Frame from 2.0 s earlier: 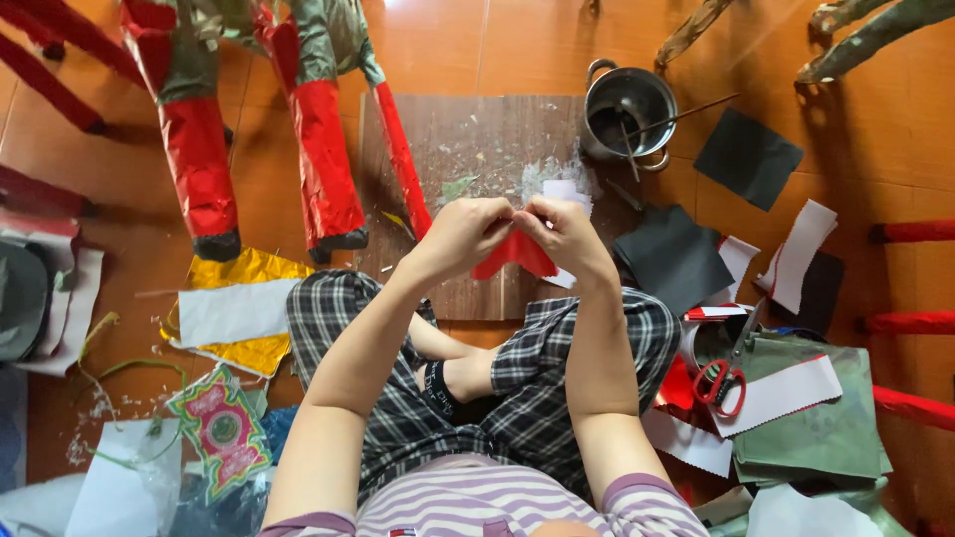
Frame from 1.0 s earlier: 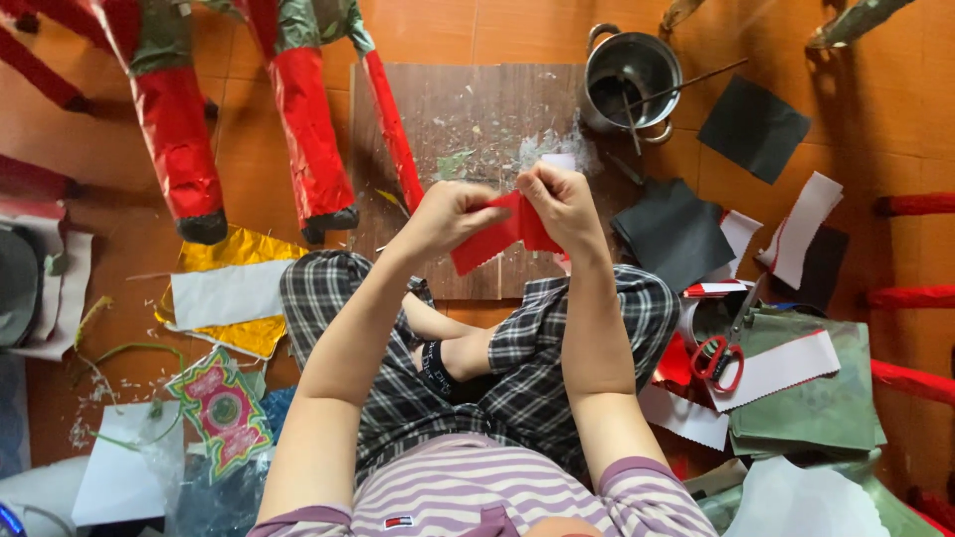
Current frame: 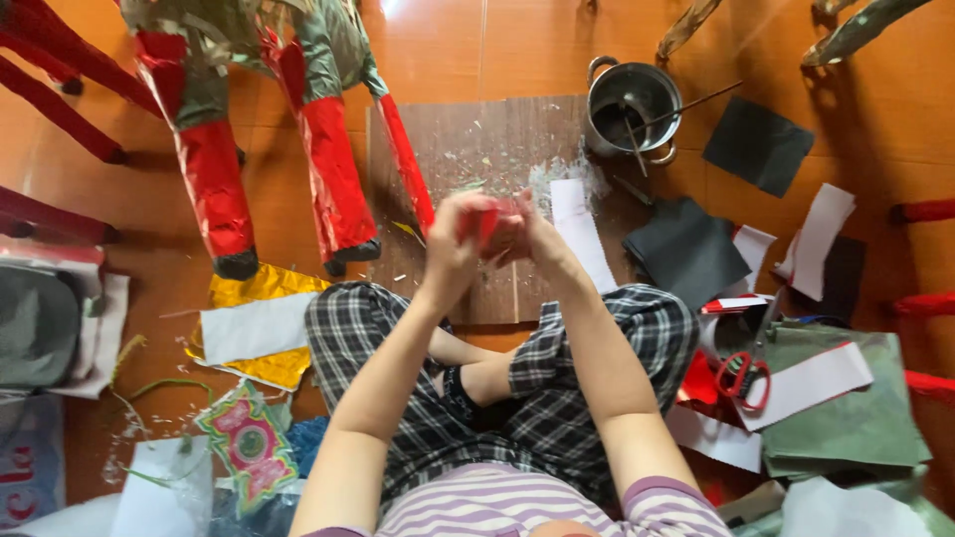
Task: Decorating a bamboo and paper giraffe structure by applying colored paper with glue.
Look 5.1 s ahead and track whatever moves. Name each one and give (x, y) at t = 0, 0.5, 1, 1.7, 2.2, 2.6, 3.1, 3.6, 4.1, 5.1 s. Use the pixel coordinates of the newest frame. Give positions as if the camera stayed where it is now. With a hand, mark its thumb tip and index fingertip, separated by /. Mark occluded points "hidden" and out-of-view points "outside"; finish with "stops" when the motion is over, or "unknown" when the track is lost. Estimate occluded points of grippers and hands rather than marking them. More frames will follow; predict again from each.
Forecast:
red and white paper strip: (489, 224) (541, 187) (510, 173) (510, 173) (510, 173) (510, 173) (510, 173) (502, 186) (503, 202) (491, 211)
red and white paper strip: (516, 247) (519, 252) (494, 194) (499, 193) (500, 221) (498, 226) (491, 216) (501, 297) stops
pair of wooden glue sticks: (657, 125) (657, 125) (723, 89) (687, 105) (657, 118) (541, 180) (518, 129) (509, 250) (509, 157) (506, 282)
left hand: (474, 214)/(477, 196) (501, 279)/(513, 276) (496, 270)/(490, 274) (498, 274)/(494, 265) (498, 271)/(481, 252) (494, 266)/(480, 253) (492, 270)/(487, 267) (485, 268)/(479, 266) (490, 274)/(482, 271) (478, 257)/(490, 255)
right hand: (525, 195)/(498, 244) (567, 152)/(574, 129) (747, 96)/(744, 95) (721, 124)/(721, 128) (652, 166)/(643, 172) (576, 217)/(565, 201) (539, 188)/(537, 157) (531, 310)/(530, 275) (521, 202)/(529, 183) (539, 357)/(541, 315)

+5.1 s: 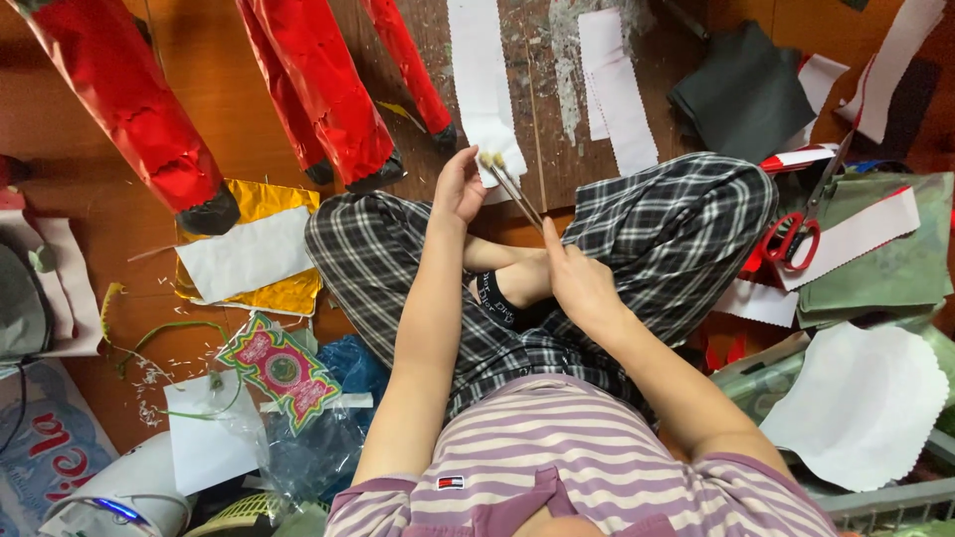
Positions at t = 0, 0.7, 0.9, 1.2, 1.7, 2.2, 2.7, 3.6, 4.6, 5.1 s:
bamboo giraffe frame with red legs: (291, 37) (291, 37) (291, 37) (291, 37) (291, 37) outside (308, 41) outside outside outside
red and white paper strip: (482, 82) (480, 78) (488, 70) (491, 85) (530, 78) (610, 56) (476, 106) (413, 27) (332, 47) (325, 76)
pair of wooden glue sticks: (516, 192) (544, 175) (573, 139) outside outside stops
left hand: (471, 146)/(486, 143) (465, 140)/(488, 134) (465, 136)/(485, 130) (478, 157)/(490, 153) (535, 130)/(538, 120) (328, 92)/(290, 25) (417, 254)/(389, 172) (341, 88)/(381, 60) (309, 69)/(366, 86) (294, 93)/(321, 55)
right hand: (554, 266)/(555, 219) (588, 253)/(586, 227) (623, 215)/(622, 201) (694, 18)/(684, 19) (550, 126)/(551, 132) (637, 63)/(630, 54) (480, 116)/(477, 122) (430, 78)/(428, 82) (353, 97)/(342, 82) (352, 166)/(345, 70)

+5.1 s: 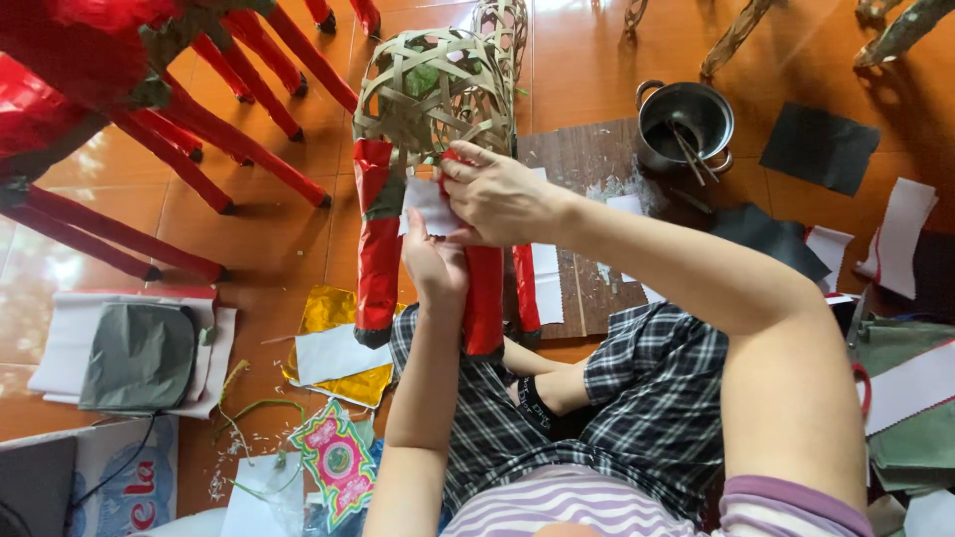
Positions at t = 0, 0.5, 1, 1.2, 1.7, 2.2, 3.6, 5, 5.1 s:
bamboo giraffe frame with red legs: (436, 137) (431, 147) (429, 151) (440, 148) (424, 151) (422, 157) (412, 129) (387, 138) (387, 138)
red and white paper strip: (433, 201) (446, 183) (481, 169) (473, 170) (457, 181) (451, 178) (425, 146) stops
red and white paper strip: (546, 268) (546, 268) (546, 268) (546, 268) (546, 268) (546, 268) (536, 235) (546, 240) (543, 242)
pair of wooden glue sticks: (691, 155) (691, 155) (691, 155) (691, 155) (691, 155) (691, 155) (691, 155) (706, 140) (696, 138)
left hand: (410, 212)/(431, 193) (440, 200)/(452, 198) (497, 215)/(495, 166) (495, 221)/(434, 154) (498, 231)/(423, 180) (487, 218)/(405, 166) (423, 269)/(429, 226) (532, 293)/(541, 288) (531, 298)/(541, 291)
right hand: (445, 245)/(450, 193) (510, 187)/(499, 183) (511, 165)/(503, 171) (502, 161)/(498, 169) (486, 157)/(476, 163) (498, 153)/(487, 139) (531, 325)/(523, 291) (708, 171)/(714, 158) (714, 170)/(715, 170)

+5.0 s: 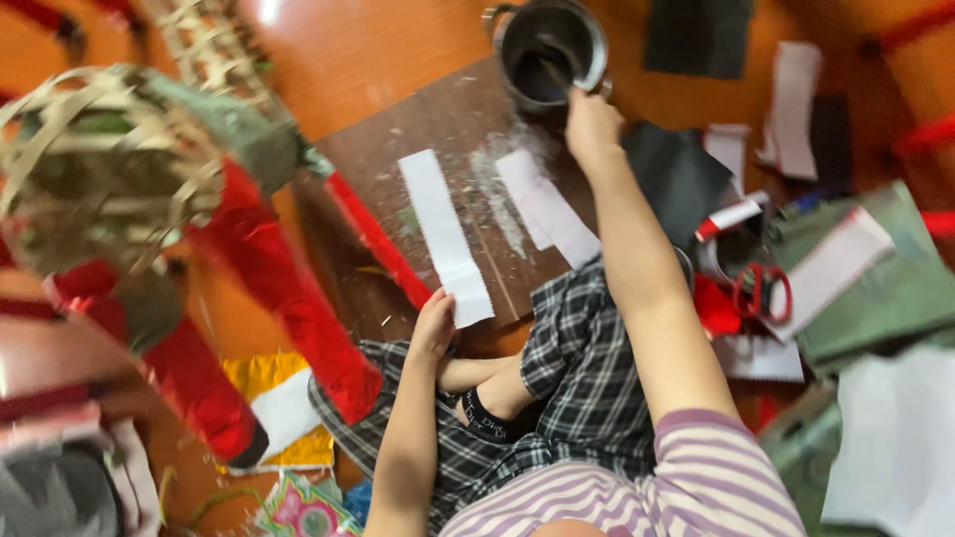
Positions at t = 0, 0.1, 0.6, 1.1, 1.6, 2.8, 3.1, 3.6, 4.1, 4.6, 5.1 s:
red and white paper strip: (445, 239) (444, 242) (444, 260) (427, 261) (426, 261) (435, 255) (447, 242) (432, 239) stops
pair of wooden glue sticks: (561, 81) (553, 81) (534, 127) (511, 121) (513, 120) (517, 96) (507, 159) (432, 207) (441, 233) (418, 183) (471, 314)
left hand: (454, 293)/(462, 284) (455, 299)/(463, 288) (455, 306)/(462, 299) (449, 300)/(452, 299) (449, 298)/(458, 306) (463, 294)/(463, 300) (468, 289)/(465, 292) (456, 294)/(458, 288) (459, 297)/(462, 285) stops
right hand: (575, 111)/(577, 95) (582, 108)/(584, 106) (559, 139)/(551, 139) (532, 144)/(532, 154) (528, 136)/(524, 140) (532, 124)/(524, 130) (515, 160)/(515, 162) (484, 220)/(462, 204) (485, 281)/(476, 240) (452, 225)/(451, 196) (528, 357)/(509, 320)

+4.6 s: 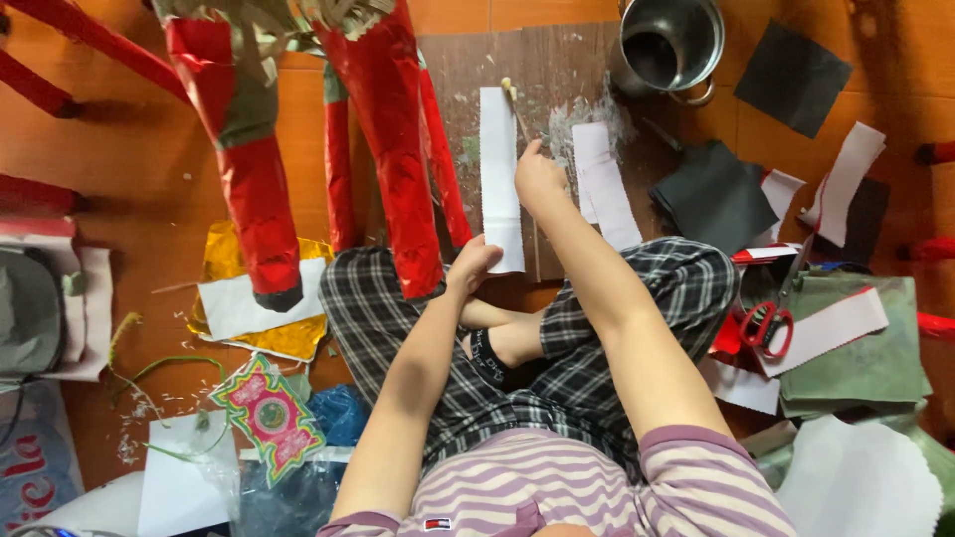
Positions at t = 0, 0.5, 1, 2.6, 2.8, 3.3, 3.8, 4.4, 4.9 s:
red and white paper strip: (500, 179) (503, 172) (509, 178) (513, 210) (518, 211) (553, 191) (570, 200) (393, 345) (410, 271)
pair of wooden glue sticks: (518, 113) (522, 268) (550, 260) (652, 136) stops
left hand: (501, 250)/(508, 236) (497, 230)/(510, 229) (493, 227)/(507, 226) (509, 225)/(515, 207) (524, 230)/(534, 221) (20, 245)/(22, 246) (63, 94)/(34, 68) (346, 398)/(431, 406) (375, 266)/(432, 265)
right hand: (529, 172)/(540, 142) (558, 329)/(553, 288) (579, 317)/(589, 310) (558, 231)/(555, 228) (541, 224)/(538, 221) (582, 186)/(587, 180) (587, 201)/(588, 177) (383, 344)/(368, 327) (413, 316)/(398, 296)

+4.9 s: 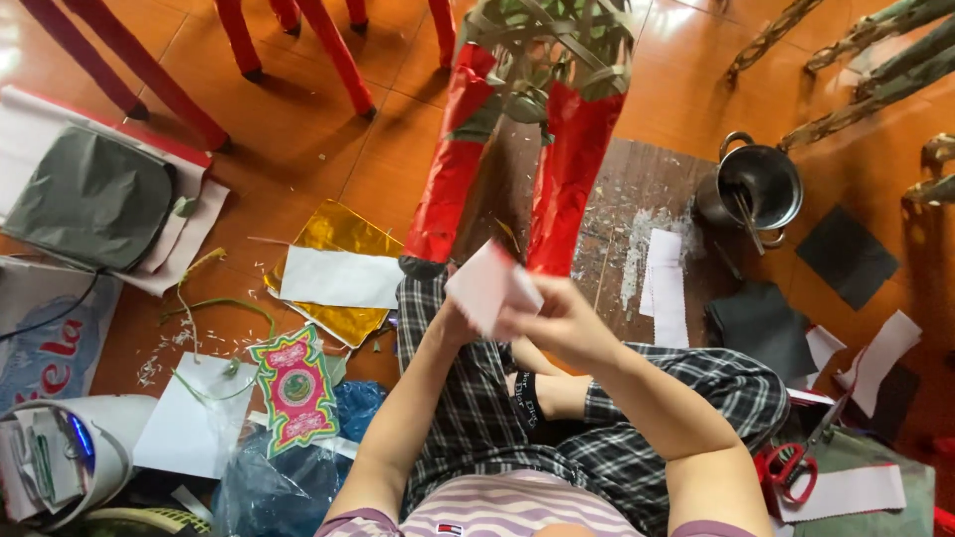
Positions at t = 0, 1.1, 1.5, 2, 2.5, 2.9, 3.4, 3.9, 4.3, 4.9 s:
bamboo giraffe frame with red legs: (537, 82) (537, 82) (537, 82) (537, 82) (537, 82) (537, 82) (530, 98) (520, 99) (530, 88) (537, 86)
red and white paper strip: (489, 291) (518, 113) (526, 99) (513, 107) (531, 113) (527, 86) (499, 77) (460, 73) (476, 74) (478, 77)
left hand: (444, 282)/(496, 298) (413, 136)/(422, 133) (391, 94)/(392, 94) (467, 102)/(464, 103) (480, 120)/(493, 96) (499, 111)/(501, 101) (487, 78)/(486, 70) (444, 63)/(454, 61) (451, 56)/(456, 66) (434, 71)/(442, 52)
right hand: (507, 319)/(495, 300) (565, 111)/(563, 96) (624, 76)/(625, 66) (562, 90)/(560, 92) (563, 104)/(554, 97) (552, 69)/(548, 69) (521, 35)/(512, 42) (494, 52)/(492, 29) (502, 45)/(483, 16) (509, 44)/(490, 24)

